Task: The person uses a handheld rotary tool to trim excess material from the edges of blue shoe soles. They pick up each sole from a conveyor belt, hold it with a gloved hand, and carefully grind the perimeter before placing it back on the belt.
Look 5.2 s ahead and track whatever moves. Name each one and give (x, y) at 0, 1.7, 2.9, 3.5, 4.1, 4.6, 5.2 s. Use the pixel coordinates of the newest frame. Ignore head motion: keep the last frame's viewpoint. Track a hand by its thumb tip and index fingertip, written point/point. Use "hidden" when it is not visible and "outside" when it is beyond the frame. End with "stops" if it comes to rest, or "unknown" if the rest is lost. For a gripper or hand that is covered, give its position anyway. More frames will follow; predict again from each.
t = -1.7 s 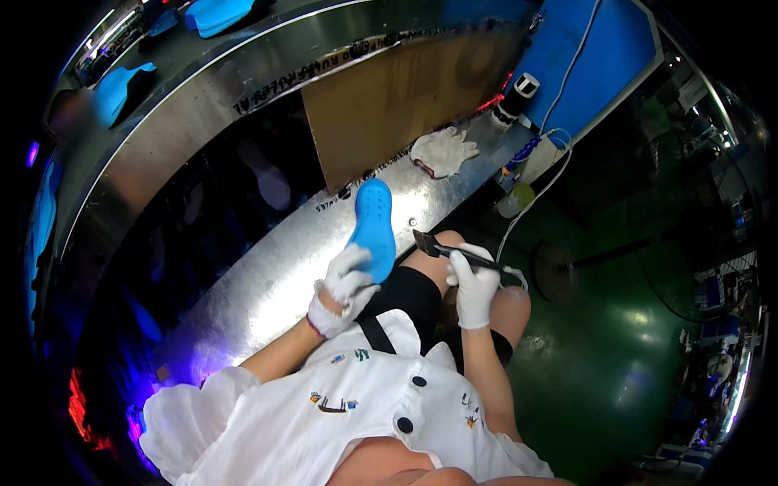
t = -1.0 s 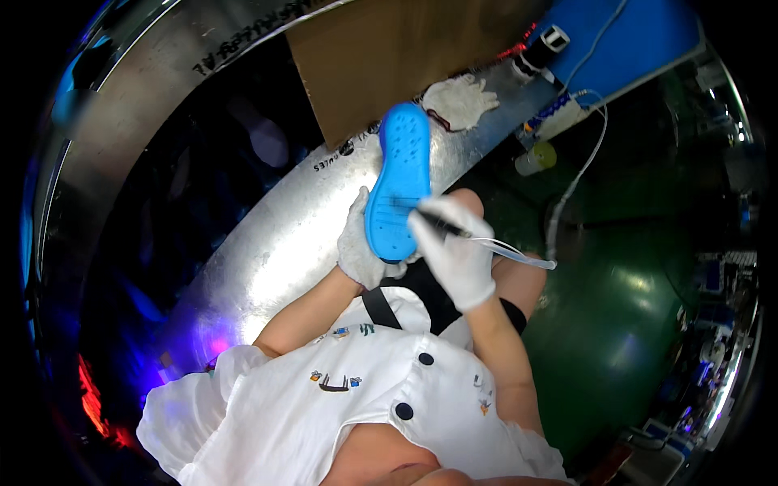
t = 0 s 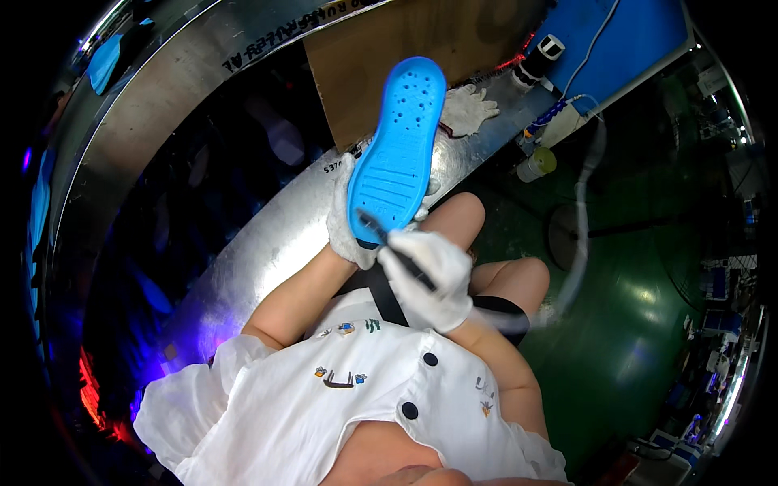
black brush tool with hose: (401, 255) (499, 224) (465, 209) (451, 219) (451, 190) (436, 229) (413, 249)
blue shoe sole: (397, 152) (411, 163) hidden hidden hidden hidden hidden
blue shoe sole: hidden hidden hidden hidden (395, 193) (401, 185) (408, 169)
left hand: (342, 156)/(407, 158) (369, 197)/(393, 144) unknown
right hand: (396, 241)/(404, 233) (491, 222)/(499, 200) (463, 213)/(470, 196) (445, 223)/(449, 207) (444, 186)/(446, 186) (415, 225)/(422, 214) (405, 239)/(408, 228)

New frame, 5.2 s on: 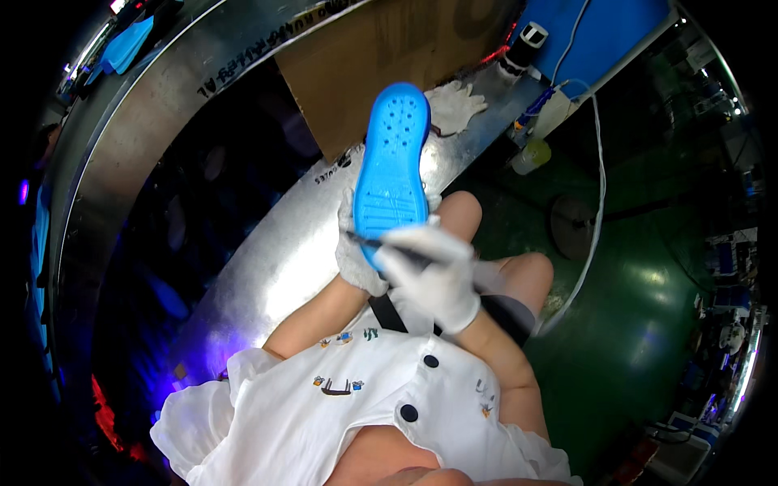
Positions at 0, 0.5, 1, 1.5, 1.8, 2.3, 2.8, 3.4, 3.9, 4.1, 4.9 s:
black brush tool with hose: (404, 254) (391, 280) (407, 260) (420, 262) (415, 272) (453, 271) (417, 224) (404, 254) (405, 249) (427, 239) (482, 220)
blue shoe sole: (393, 174) (384, 164) (425, 205) (417, 214) (410, 200) (382, 187) (389, 162) hidden hidden hidden hidden
blue shoe sole: hidden hidden hidden hidden hidden hidden hidden hidden hidden (43, 200) (379, 199)
left hand: (345, 191)/(410, 185) (326, 170)/(402, 163) (381, 156)/(413, 174) (397, 158)/(417, 165) (382, 153)/(394, 155) (348, 124)/(372, 154) (328, 148)/(407, 146) (54, 187)/(117, 87) (68, 169)/(65, 151) unknown
right hand: (395, 245)/(397, 234) (387, 264)/(392, 252) (393, 274)/(389, 261) (413, 278)/(403, 263) (426, 281)/(412, 268) (446, 273)/(438, 259) (406, 233)/(405, 220) (400, 263)/(403, 242) (401, 260)/(405, 239) (415, 250)/(420, 230) (479, 220)/(484, 210)

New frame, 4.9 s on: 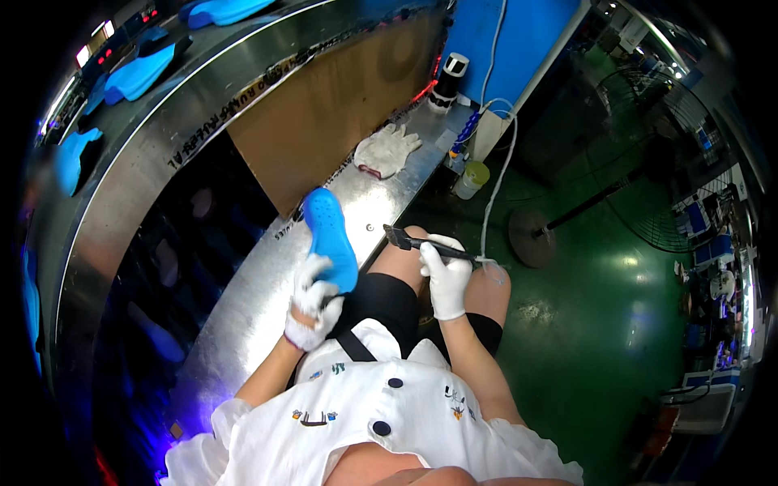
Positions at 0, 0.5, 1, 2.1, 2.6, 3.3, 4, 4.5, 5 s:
black brush tool with hose: (428, 245) (359, 235) (388, 237) (364, 290) (358, 315) (399, 284) (429, 230) (409, 261) (362, 281)
blue shoe sole: (331, 239) (327, 225) (342, 222) (343, 210) (367, 244) (346, 239) (332, 221) (266, 234) hidden
left hand: (334, 301)/(332, 296) (303, 238)/(343, 230) (303, 241)/(369, 239) (296, 215)/(363, 208) (335, 210)/(361, 222) (324, 198)/(342, 213) (331, 269)/(357, 217) (277, 275)/(308, 218) unknown
right hand: (425, 246)/(428, 237) (337, 236)/(343, 232) (368, 234)/(372, 221) (355, 288)/(357, 278) (362, 314)/(352, 305) (399, 299)/(388, 283) (430, 223)/(437, 208) (400, 267)/(402, 254) (354, 287)/(356, 271)

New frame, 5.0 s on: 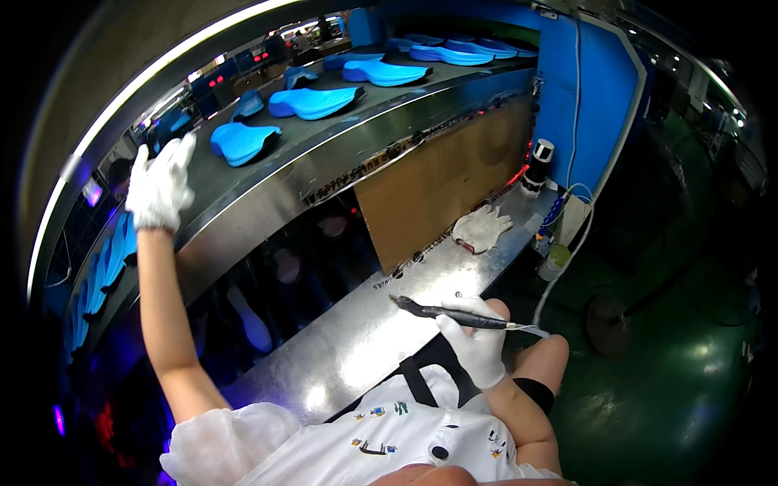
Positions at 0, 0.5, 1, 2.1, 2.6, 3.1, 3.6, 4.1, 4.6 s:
black brush tool with hose: (449, 315) (466, 310) (502, 309) (424, 334) (462, 312) (451, 317) (435, 352) (451, 353) (470, 339)
blue shoe sole: (129, 234) (155, 210) (442, 297) (445, 272) (433, 272) (436, 267) (457, 302) (444, 296) (432, 280)
left hand: (166, 174)/(178, 141) (163, 231)/(157, 220) (433, 350)/(430, 339) (402, 289)/(457, 290) (388, 276)/(449, 275) (392, 259)/(445, 264) (440, 267)/(453, 281) (439, 266)/(450, 275) (418, 242)/(428, 266)
right hand: (441, 318)/(446, 306) (457, 316)/(461, 303) (497, 307)/(501, 303) (429, 318)/(429, 310) (440, 319)/(444, 311) (430, 328)/(436, 317) (436, 351)/(429, 340) (454, 351)/(450, 338) (474, 339)/(468, 324)

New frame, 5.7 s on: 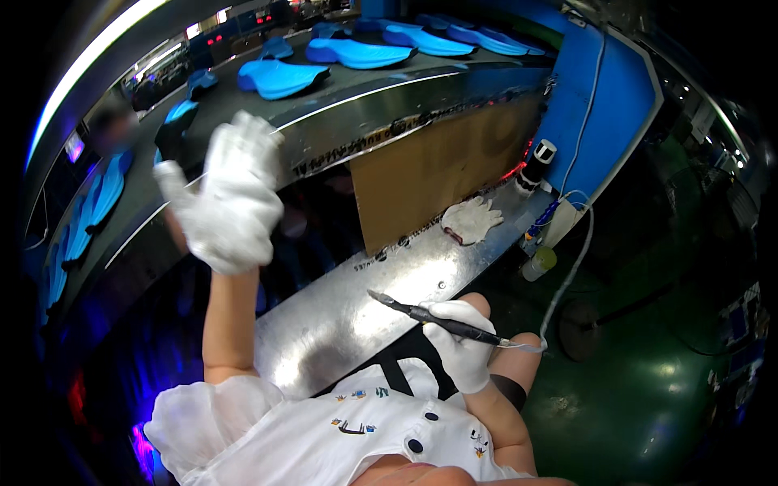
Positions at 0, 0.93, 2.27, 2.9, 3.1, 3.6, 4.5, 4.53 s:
black brush tool with hose: (435, 320) (466, 304) (445, 302) (445, 299) (421, 328) (424, 347) (450, 337) (454, 336)
blue shoe sole: (111, 187) (151, 183) (418, 266) (411, 250) (415, 252) (446, 301) (429, 279) (429, 279)
left hand: (165, 176)/(237, 125) (151, 241)/(140, 224) (377, 275)/(432, 287) (369, 260)/(431, 269) (371, 251)/(429, 262) (411, 279)/(421, 272) (405, 256)/(416, 253) (401, 259)/(408, 256)
right hand: (424, 326)/(432, 309) (456, 307)/(461, 295) (420, 297)/(425, 287) (418, 310)/(426, 301) (407, 325)/(414, 316) (413, 348)/(410, 335) (465, 342)/(448, 326) (468, 340)/(451, 324)

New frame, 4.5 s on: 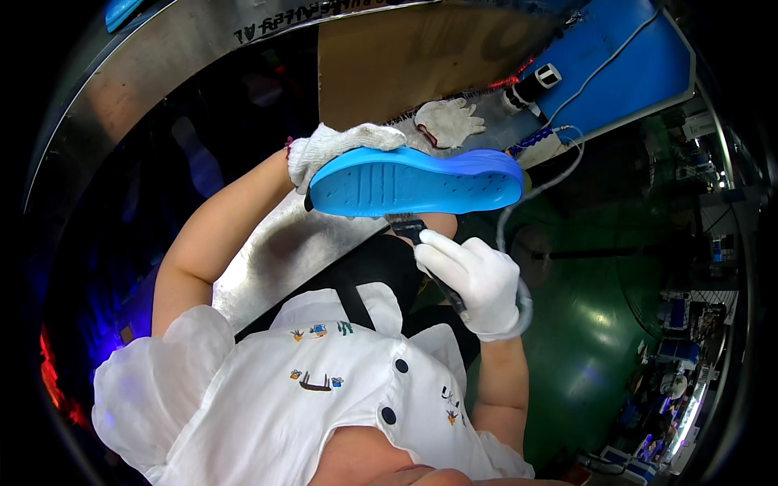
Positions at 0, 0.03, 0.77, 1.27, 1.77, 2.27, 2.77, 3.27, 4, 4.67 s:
black brush tool with hose: (432, 259) (438, 259) (484, 254) (440, 241) (453, 229) (448, 211) (415, 242) (374, 249) (395, 244) (388, 254)
blue shoe sole: (413, 183) (413, 183) (296, 79) hidden hidden hidden hidden hidden hidden hidden
blue shoe sole: hidden hidden hidden hidden hidden (372, 193) (383, 186) (400, 167) (379, 153) (406, 173)
left hand: (382, 151)/(391, 147) (376, 153)/(381, 150) (187, 99)/(339, 92) unknown
right hand: (447, 266)/(433, 246) (452, 265)/(438, 244) (478, 263)/(494, 241) (430, 246)/(439, 229) (452, 234)/(455, 219) (440, 207)/(443, 203) (387, 237)/(393, 229) (369, 230)/(372, 222) (375, 242)/(384, 231) (378, 257)/(382, 245)

